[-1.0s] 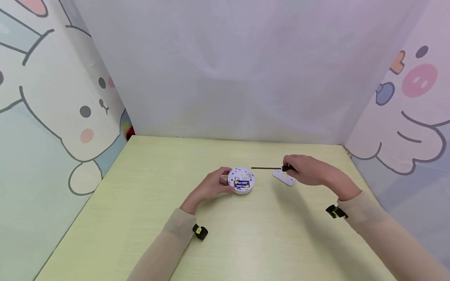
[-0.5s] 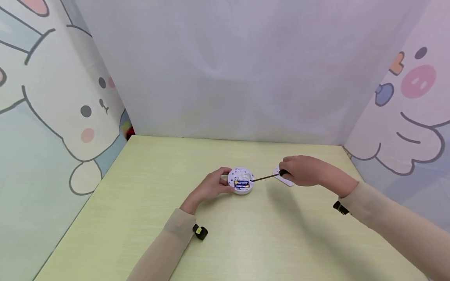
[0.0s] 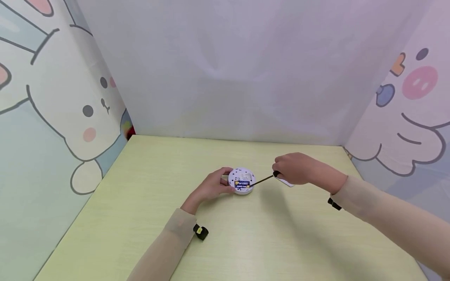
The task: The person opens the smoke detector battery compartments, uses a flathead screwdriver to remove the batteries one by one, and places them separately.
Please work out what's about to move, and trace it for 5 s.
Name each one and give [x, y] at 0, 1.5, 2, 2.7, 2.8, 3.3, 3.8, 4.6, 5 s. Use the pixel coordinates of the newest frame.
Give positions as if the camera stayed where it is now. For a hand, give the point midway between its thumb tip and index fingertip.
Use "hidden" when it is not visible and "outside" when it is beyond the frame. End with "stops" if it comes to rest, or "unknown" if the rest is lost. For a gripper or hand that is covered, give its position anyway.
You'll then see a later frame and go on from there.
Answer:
black-handled screwdriver: [274, 175] [273, 175] [277, 176] [278, 183] [278, 183] [277, 186] [276, 186] [280, 187] [283, 178]
right hand: [283, 179] [281, 178] [284, 183] [283, 189] [284, 190] [281, 193] [279, 191] [284, 192] [286, 183]

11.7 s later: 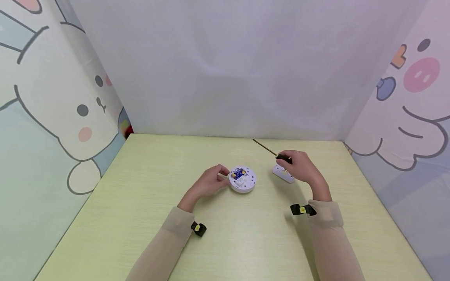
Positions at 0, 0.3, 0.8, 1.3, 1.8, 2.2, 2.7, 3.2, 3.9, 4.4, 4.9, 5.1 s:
black-handled screwdriver: [278, 156] [278, 156] [277, 156] [277, 157] [277, 156] [277, 156] [277, 157] [277, 157] [282, 160] [278, 167] [272, 166] [272, 166]

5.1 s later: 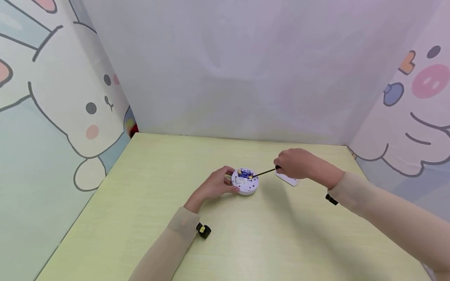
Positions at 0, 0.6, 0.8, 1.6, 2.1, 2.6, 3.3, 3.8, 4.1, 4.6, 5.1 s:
black-handled screwdriver: [276, 168] [270, 167] [269, 166] [280, 170] [282, 175] [281, 178] [280, 180] [279, 180] [280, 180] [281, 180] [284, 181]
right hand: [282, 174] [277, 169] [277, 169] [286, 176] [288, 182] [287, 186] [284, 188] [283, 189] [283, 189] [284, 189] [288, 189]

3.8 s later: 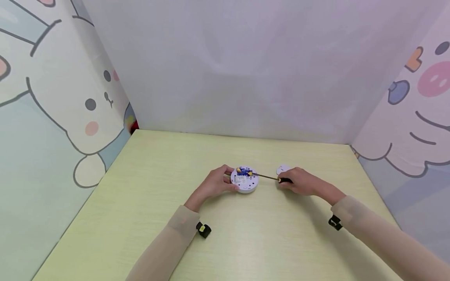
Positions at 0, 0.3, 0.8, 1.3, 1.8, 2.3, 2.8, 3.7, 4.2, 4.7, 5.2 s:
black-handled screwdriver: [279, 180] [280, 180] [280, 181] [283, 181] [295, 169] [301, 159] [301, 158] [300, 159] [300, 160] [302, 163] [302, 163]
right hand: [283, 188] [284, 188] [284, 188] [288, 188] [298, 173] [303, 160] [303, 158] [303, 160] [302, 158] [287, 154] [259, 166]

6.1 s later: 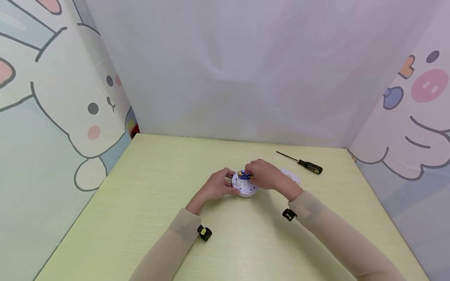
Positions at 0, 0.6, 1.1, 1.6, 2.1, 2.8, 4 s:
blue and gold battery: [246, 177] [245, 177] [247, 177] [248, 176] [252, 176] [270, 167] [291, 163]
right hand: [249, 180] [249, 180] [251, 180] [254, 180] [259, 179] [274, 170] [296, 165]

